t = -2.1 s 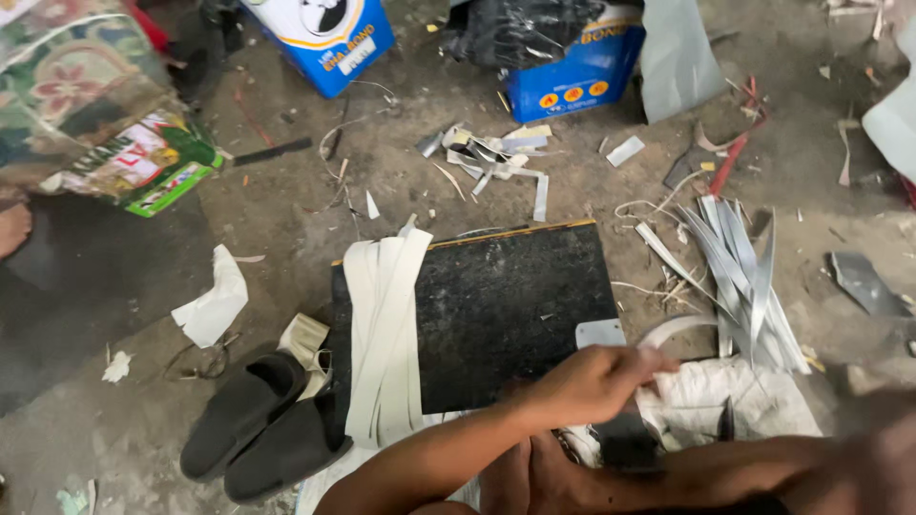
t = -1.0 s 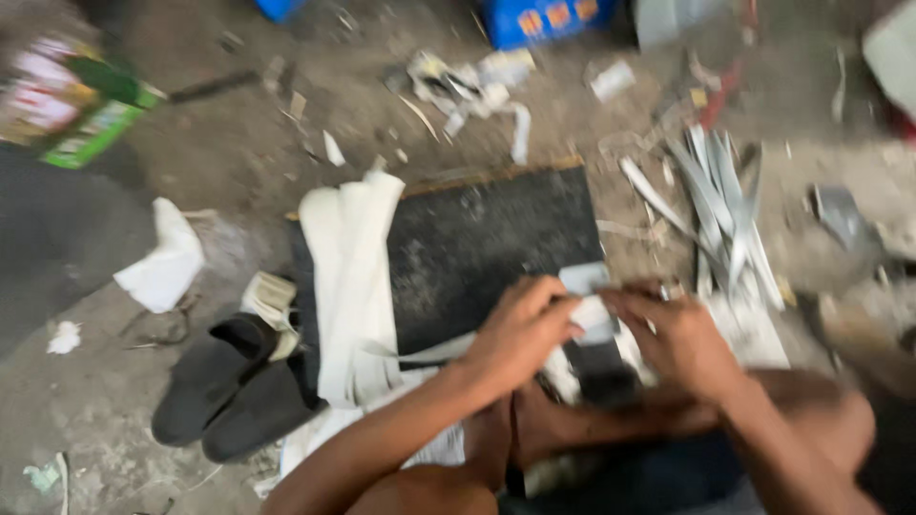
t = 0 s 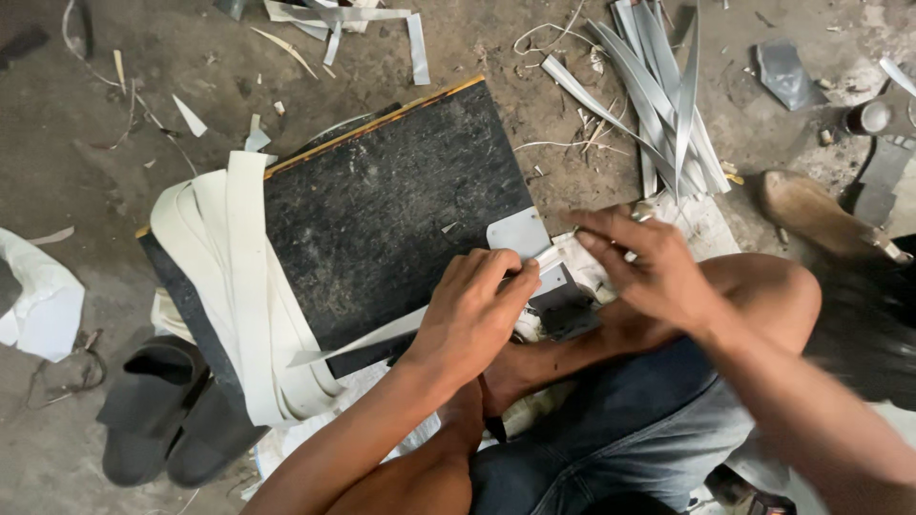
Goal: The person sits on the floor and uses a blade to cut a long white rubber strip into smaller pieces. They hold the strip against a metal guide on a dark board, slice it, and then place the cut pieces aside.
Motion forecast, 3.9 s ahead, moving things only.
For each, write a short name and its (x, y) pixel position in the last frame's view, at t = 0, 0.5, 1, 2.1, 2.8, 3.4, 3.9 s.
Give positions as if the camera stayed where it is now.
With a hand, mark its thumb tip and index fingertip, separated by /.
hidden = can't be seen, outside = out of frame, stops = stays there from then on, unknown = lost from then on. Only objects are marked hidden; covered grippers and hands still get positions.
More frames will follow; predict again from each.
white rubber strip: (437, 312) (435, 313) (467, 296) (536, 269) (557, 249) (611, 197) (732, 24)
left hand: (519, 292)/(534, 265) (520, 293)/(528, 268) (518, 289)/(532, 262) (537, 273)/(544, 248) (554, 268)/(554, 247) (558, 282)/(572, 255) (285, 246)/(269, 221)
right hand: (589, 254)/(567, 228) (558, 229)/(560, 245) (561, 213)/(564, 234) (574, 183)/(578, 200) (595, 165)/(603, 171) (696, 106)/(707, 105) (831, 81)/(815, 95)

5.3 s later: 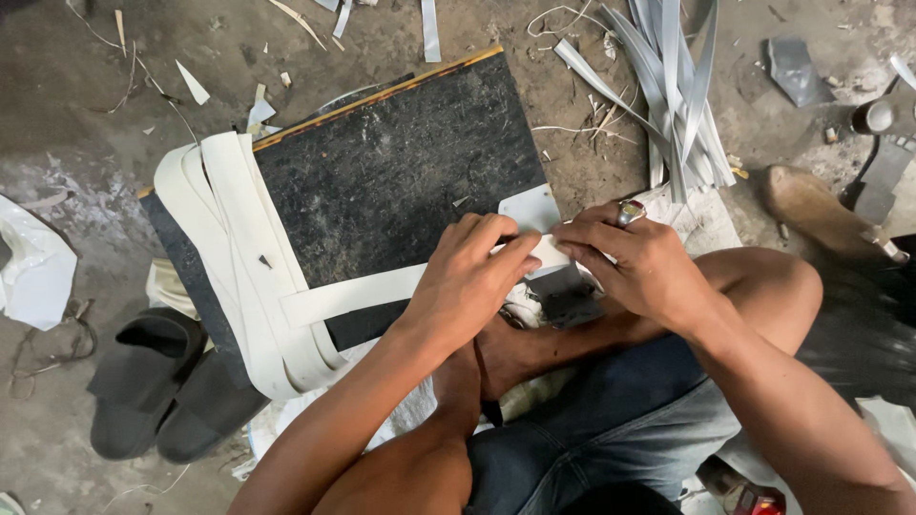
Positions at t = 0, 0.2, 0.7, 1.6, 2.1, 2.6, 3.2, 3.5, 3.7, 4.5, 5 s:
white rubber strip: (415, 283) (414, 283) (430, 298) (496, 274) (533, 260) (557, 252) (614, 207) (660, 192) (553, 328) (420, 321) (425, 309)
left hand: (535, 268)/(535, 241) (530, 273)/(538, 251) (532, 261)/(547, 237) (522, 253)/(543, 227) (535, 247)/(555, 222) (551, 251)/(564, 227) (566, 276)/(575, 249) (583, 292)/(590, 269) (552, 275)/(563, 217) (507, 281)/(513, 238) (504, 281)/(525, 250)
right hand: (571, 253)/(561, 229) (590, 263)/(560, 241) (572, 224)/(571, 223) (582, 183)/(581, 203) (584, 170)/(583, 188) (618, 166)/(623, 177) (714, 151)/(725, 155) (747, 229)/(787, 218) (558, 432)/(577, 403) (563, 260)/(563, 233) (566, 258)/(549, 237)

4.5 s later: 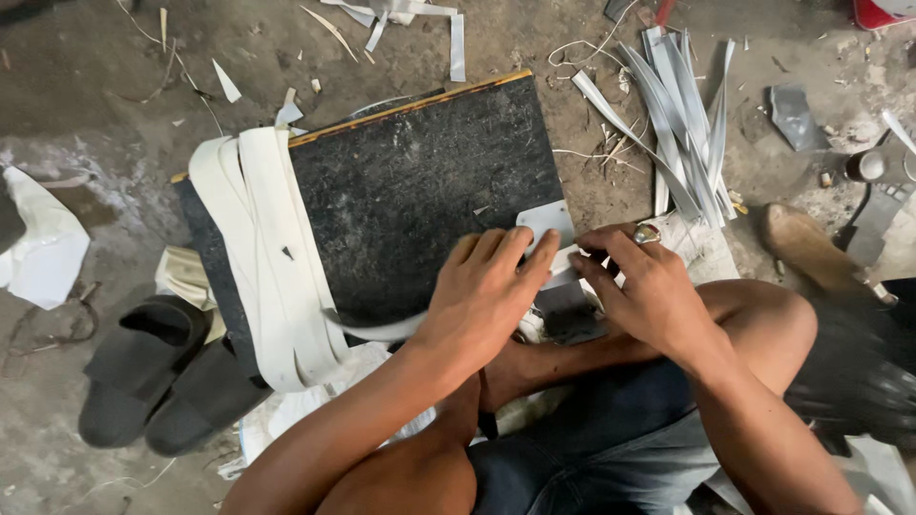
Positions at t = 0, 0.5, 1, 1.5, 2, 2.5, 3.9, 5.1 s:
white rubber strip: (437, 318) (444, 304) (448, 303) (454, 306) (477, 290) (501, 278) (571, 261) (752, 76)
left hand: (530, 280)/(539, 239) (525, 281)/(548, 253) (533, 291)/(550, 260) (553, 269)/(561, 244) (538, 273)/(559, 247) (544, 267)/(566, 244) (570, 262)/(579, 240) (271, 238)/(218, 214)
right hand: (582, 265)/(584, 240) (586, 263)/(571, 241) (608, 295)/(574, 242) (575, 223)/(578, 237) (582, 218)/(583, 235) (583, 208)/(582, 228) (613, 185)/(620, 192) (794, 166)/(787, 169)

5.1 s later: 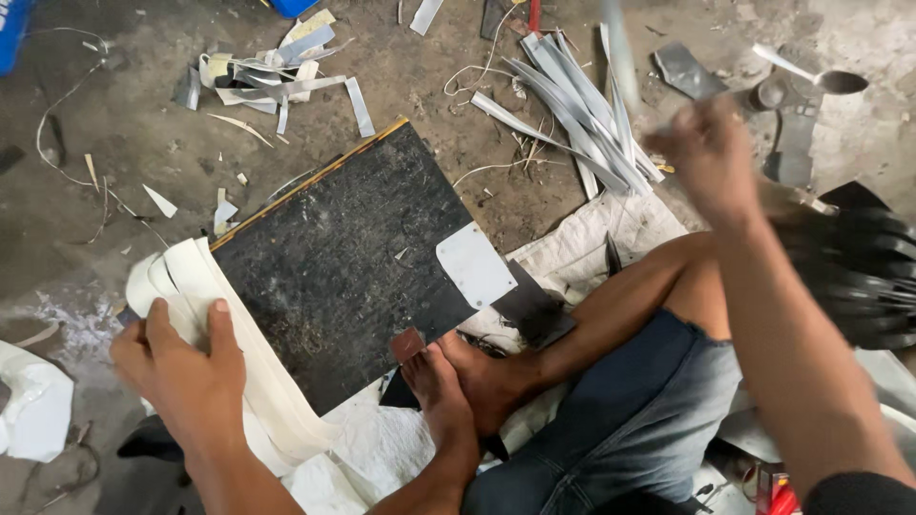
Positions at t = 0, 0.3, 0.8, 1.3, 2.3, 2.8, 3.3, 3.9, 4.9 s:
white rubber strip: (240, 351) (231, 345) (381, 321) (375, 328) (393, 345) (440, 321) (476, 301) (473, 310) (494, 286)
left hand: (219, 313)/(165, 305) (210, 309)/(187, 301) (441, 308)/(449, 277) (465, 291)/(466, 268) (469, 290)/(469, 266) (455, 291)/(468, 264) (471, 278)/(470, 256) (457, 258)/(445, 237) (473, 270)/(481, 248)
right hand: (682, 118)/(679, 121) (630, 202)/(641, 189) (525, 252)/(519, 224) (498, 271)/(484, 254) (493, 238)/(498, 252) (510, 220)/(515, 237) (513, 212)/(518, 228) (518, 214)/(521, 231) (519, 199)/(527, 213)

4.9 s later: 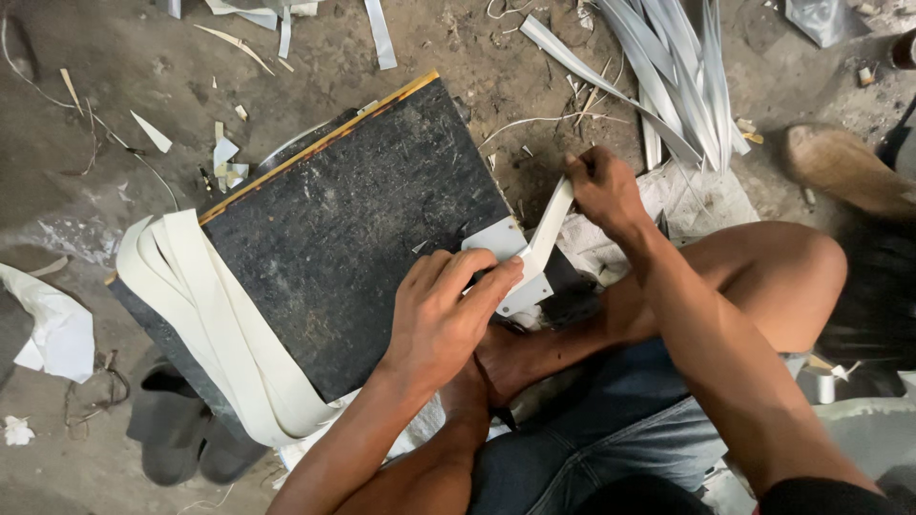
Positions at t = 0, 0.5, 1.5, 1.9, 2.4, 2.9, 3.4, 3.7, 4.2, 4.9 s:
white rubber strip: (527, 265) (544, 249) (543, 324) (439, 343) (382, 352) (376, 343) (376, 341) (401, 352) (422, 328) (443, 315)
left hand: (504, 283)/(517, 261) (509, 288)/(526, 262) (509, 325)/(535, 248) (457, 377)/(469, 324) (493, 337)/(490, 306) (495, 324)/(494, 301) (489, 327)/(494, 306) (499, 308)/(501, 287) (488, 311)/(493, 290) (496, 298)/(498, 279)
right hand: (570, 157)/(577, 174) (601, 140)/(613, 144) (632, 288)/(652, 262) (556, 312)/(555, 285) (537, 304)/(526, 278) (541, 296)/(518, 280) (582, 312)/(520, 276) (536, 250)/(537, 240) (534, 231)/(541, 245) (536, 208)/(542, 224)

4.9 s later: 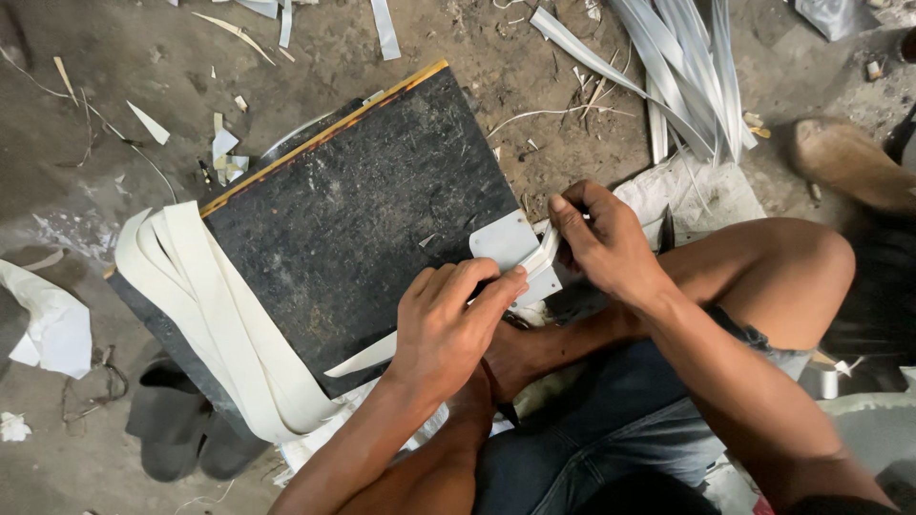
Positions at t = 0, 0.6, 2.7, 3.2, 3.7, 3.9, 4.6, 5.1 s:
white rubber strip: (461, 308) (507, 281) hidden hidden hidden hidden hidden hidden
white rubber strip: (219, 322) (219, 322) (219, 322) (376, 333) (391, 408) (431, 374) (426, 402) (431, 392)
left hand: (516, 290)/(519, 270) (522, 288)/(524, 266) (458, 164)/(416, 140) (332, 218)/(303, 207) (474, 313)/(475, 281) (522, 312)/(540, 284) (535, 334)/(553, 308) (553, 331)/(554, 309)
right hand: (553, 201)/(558, 218) (565, 170)/(571, 189) unknown

